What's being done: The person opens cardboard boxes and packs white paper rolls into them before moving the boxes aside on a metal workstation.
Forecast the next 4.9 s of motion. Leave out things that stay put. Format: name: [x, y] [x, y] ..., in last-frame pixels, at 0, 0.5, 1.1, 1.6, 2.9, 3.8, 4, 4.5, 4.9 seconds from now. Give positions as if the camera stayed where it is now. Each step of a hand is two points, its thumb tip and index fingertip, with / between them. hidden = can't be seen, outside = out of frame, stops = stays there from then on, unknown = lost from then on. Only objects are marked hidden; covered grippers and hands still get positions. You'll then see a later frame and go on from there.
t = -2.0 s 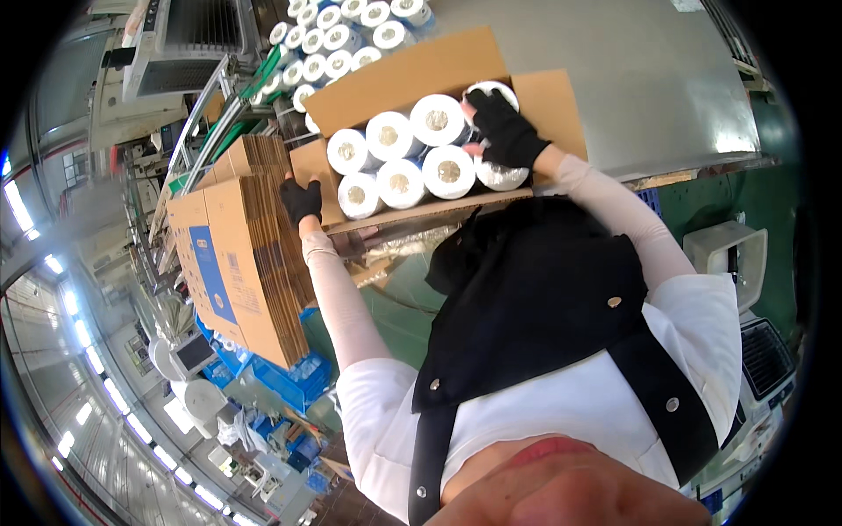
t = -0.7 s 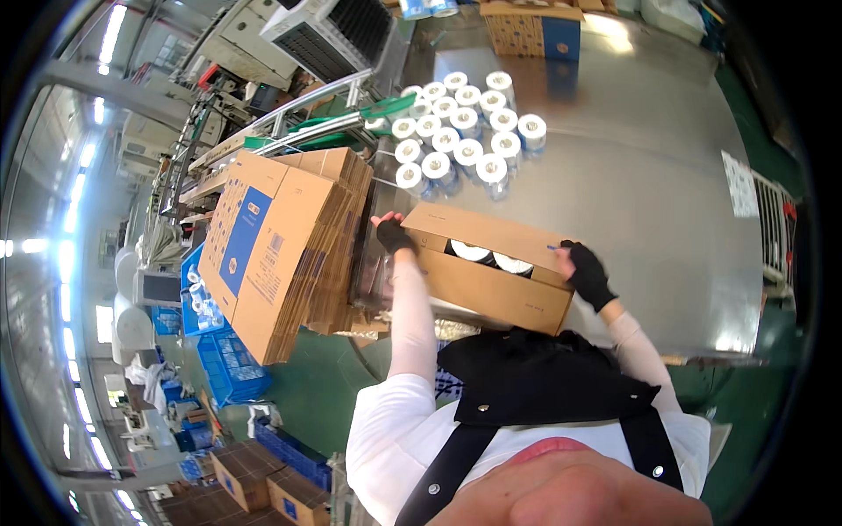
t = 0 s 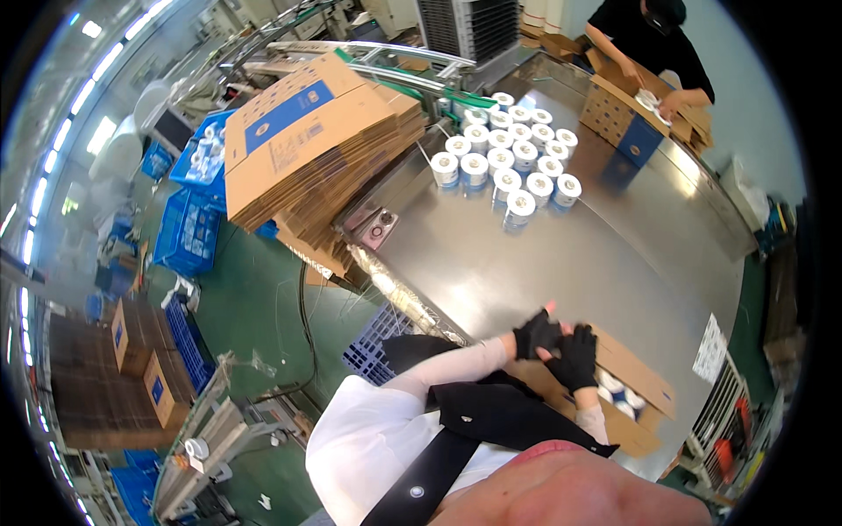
cardboard box: [599, 392] [665, 429] hidden hidden [666, 430] stops
cardboard box: [300, 131] [300, 131] [295, 132] [300, 148] [524, 290] [543, 277] [561, 272] [515, 269] [512, 266]
left hand: [547, 316]/[567, 332] [406, 242]/[410, 241] [273, 209]/[246, 199] [338, 232]/[337, 221] [410, 181]/[407, 154] [474, 202]/[490, 180] [511, 210]/[522, 172] [479, 241]/[490, 217] [470, 227]/[478, 222]
right hand: [541, 358]/[566, 333] [618, 409]/[632, 403] [463, 299]/[475, 286] [360, 237]/[366, 210] [624, 345]/[646, 378] [601, 360]/[620, 378] [596, 361]/[622, 361] [566, 346]/[564, 337] [608, 285]/[611, 289]

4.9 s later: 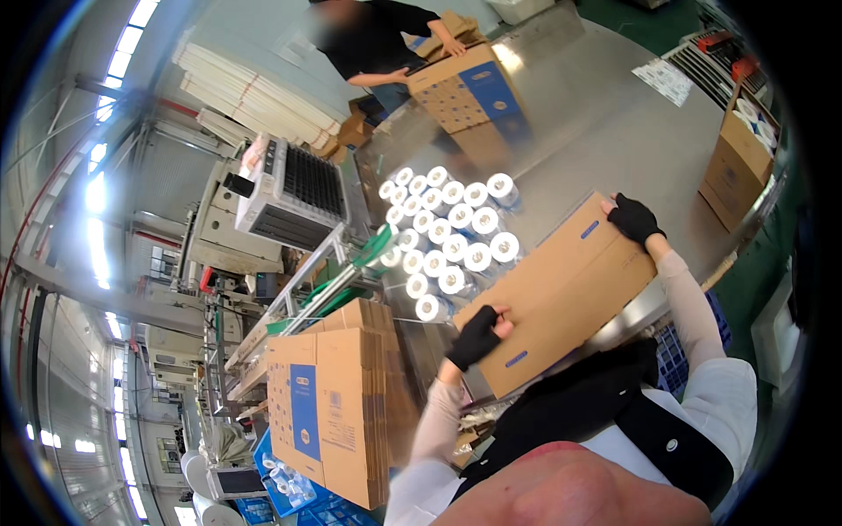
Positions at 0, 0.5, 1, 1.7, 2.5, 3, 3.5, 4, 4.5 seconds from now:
cardboard box: [555, 296] [502, 349] [586, 268] [520, 331] [545, 310] [556, 332] [571, 335] [591, 309] [591, 309]
pair of white paper rolls: hidden hidden hidden hidden hidden hidden [459, 292] [470, 295] [425, 294]
pair of white paper rolls: hidden hidden hidden hidden hidden hidden [494, 244] [496, 244] [506, 202]
left hand: [505, 324]/[502, 311] [397, 362]/[395, 357] [504, 328]/[516, 321] [454, 369]/[452, 356] [468, 300]/[461, 281] [507, 337]/[497, 319] [506, 292]/[502, 299] [482, 298]/[478, 287] [418, 307]/[411, 304]
right hand: [608, 203]/[611, 198] [603, 305]/[599, 310] [654, 197]/[641, 168] [592, 267]/[591, 224] [629, 200]/[612, 169] [606, 261]/[588, 251] [564, 244]/[575, 242] [513, 249]/[501, 244] [525, 192]/[522, 186]

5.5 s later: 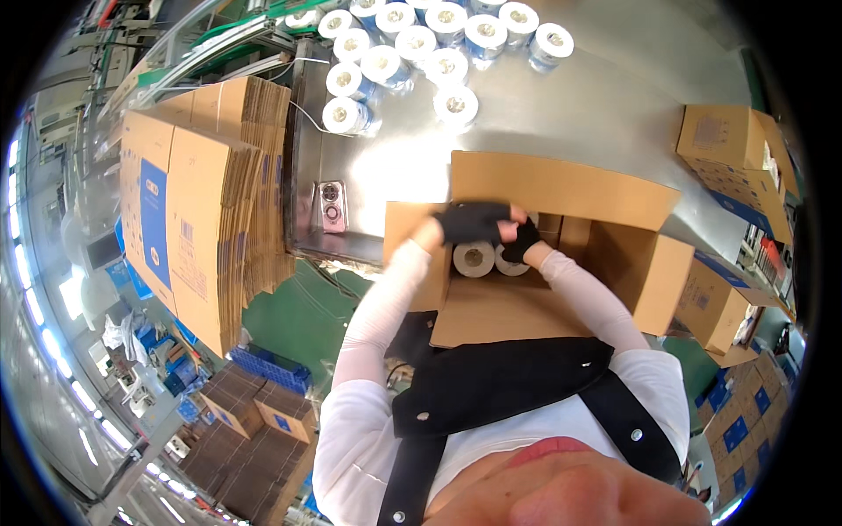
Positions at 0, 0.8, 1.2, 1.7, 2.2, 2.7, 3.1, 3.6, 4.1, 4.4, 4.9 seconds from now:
pair of white paper rolls: [514, 250] [523, 232] [523, 232] [523, 232] [523, 232] [523, 232] [523, 232] [523, 232] hidden hidden hidden
pair of white paper rolls: [450, 85] [449, 94] [424, 103] [571, 294] [559, 236] [559, 236] [559, 236] [559, 236] hidden hidden hidden
pair of white paper rolls: [501, 30] [483, 40] [511, 98] [664, 319] [587, 260] [585, 253] [584, 247] [581, 241] stops
pair of white paper rolls: hidden hidden hidden [409, 118] [409, 118] [406, 119] [408, 130] [404, 136] [503, 260] [480, 236] [460, 228]
pair of white paper rolls: hidden hidden hidden [559, 53] [559, 53] [565, 57] [472, 87] [490, 85] [605, 287] [520, 254] [508, 235]
left hand: [502, 230]/[511, 220] [460, 104]/[459, 92] [412, 122]/[395, 98] [582, 291]/[590, 285] [541, 251]/[554, 240] [406, 135]/[411, 117] [409, 136]/[417, 121] [385, 142]/[372, 129] [481, 285]/[498, 274] [493, 267]/[505, 249] [335, 141]/[321, 124]
right hand: [504, 245]/[505, 232] [483, 42]/[493, 26] [513, 93]/[505, 77] [685, 302]/[675, 280] [571, 268]/[565, 251] [577, 45]/[589, 35] [477, 87]/[462, 76] [512, 79]/[500, 61] [639, 293]/[647, 270] [521, 271]/[518, 251] [407, 83]/[392, 75]

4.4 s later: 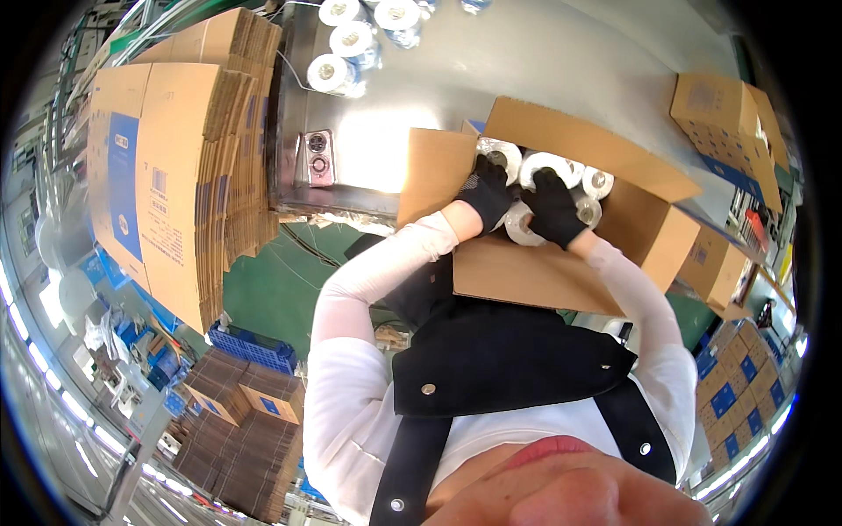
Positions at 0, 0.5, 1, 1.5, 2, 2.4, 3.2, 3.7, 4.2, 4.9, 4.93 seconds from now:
pair of white paper rolls: [495, 178] [479, 165] [479, 165] [479, 165] [479, 165] [479, 165] [479, 165] [479, 165] [479, 165] hidden hidden
pair of white paper rolls: [537, 197] [525, 176] [525, 176] [525, 176] [525, 176] [525, 176] [525, 176] [525, 176] [525, 176] hidden hidden
pair of white paper rolls: [342, 58] [346, 68] [380, 70] [379, 48] [603, 233] [567, 195] stops
pair of white paper rolls: hidden outside [420, 25] [703, 114] [693, 290] [604, 207] stops
pair of white paper rolls: hidden hidden hidden hidden hidden [404, 1] [365, 30] [406, 35] [373, 52] [476, 166] [474, 166]
pair of white paper rolls: hidden hidden hidden hidden hidden hidden outside [487, 9] [654, 75] [534, 181] [532, 181]
left hand: [511, 209]/[522, 190] [331, 82]/[317, 64] [391, 85]/[392, 68] [351, 60]/[340, 49] [606, 241]/[621, 234] [572, 202]/[578, 186] [361, 36]/[341, 23] [414, 45]/[423, 37] [358, 70]/[359, 44] [466, 178]/[488, 161] [461, 177]/[486, 158]
right hand: [536, 216]/[533, 194] [426, 18]/[409, 10] [435, 25]/[416, 15] [740, 143]/[735, 119] [697, 300]/[702, 273] [594, 210]/[589, 194] [478, 8]/outside [481, 16]/outside [688, 78]/[663, 49] [532, 191]/[512, 160] [533, 184]/[511, 153]

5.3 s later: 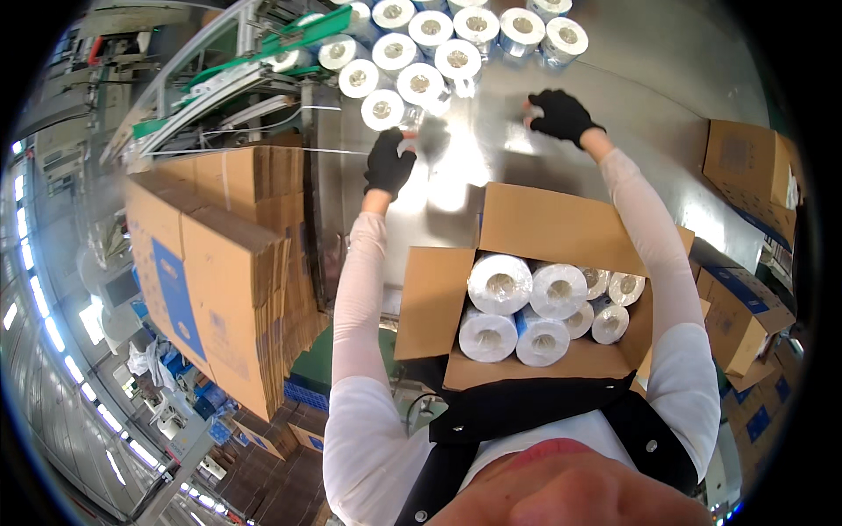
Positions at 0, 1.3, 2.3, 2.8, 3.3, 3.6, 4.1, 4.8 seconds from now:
cardboard box: [539, 292] [539, 292] [539, 292] [539, 292] [579, 261] [568, 254] [559, 292] [606, 287]
pair of white paper rolls: [371, 95] [383, 179] [588, 320] [584, 292] [584, 292] [584, 292] hidden hidden
pair of white paper rolls: [542, 37] [596, 115] [659, 318] [608, 270] [604, 262] [604, 262] hidden hidden
left hand: [409, 149]/[410, 135] [405, 178]/[394, 162] [587, 331]/[600, 320] [560, 306]/[580, 281] [460, 312]/[438, 282] [525, 320]/[504, 266] [509, 294]/[504, 259] [535, 272]/[527, 243]
right hand: [530, 122]/[529, 102] [639, 150]/[638, 118] [680, 368]/[696, 351] [611, 316]/[614, 298] [647, 292]/[651, 273] [623, 259]/[658, 227] [608, 319]/[642, 297] [673, 316]/[694, 299]

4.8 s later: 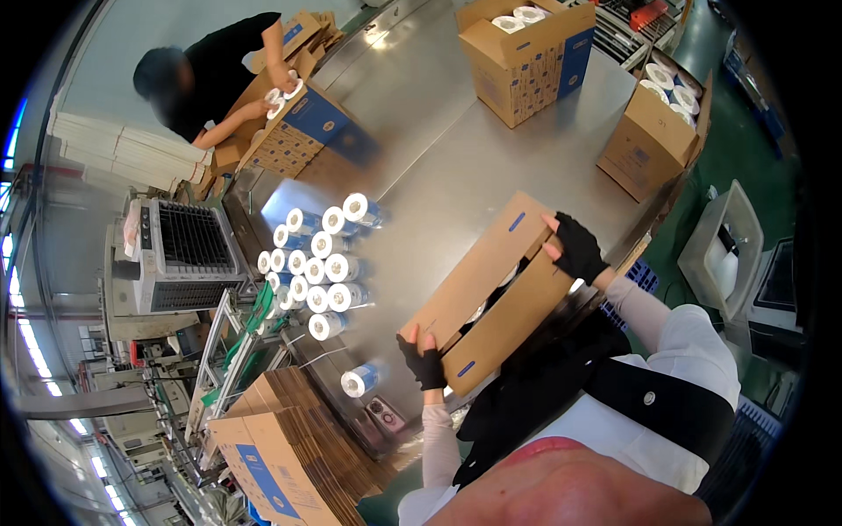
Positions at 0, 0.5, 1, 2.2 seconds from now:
cardboard box: [489, 296] [536, 122] [547, 80] hidden
left hand: [428, 336]/[413, 326] [475, 146]/[462, 143] [561, 227]/[567, 234] [556, 326]/[556, 317]
right hand: [549, 247]/[547, 216] [581, 143]/[582, 118] [623, 246]/[615, 247] [594, 333]/[573, 312]

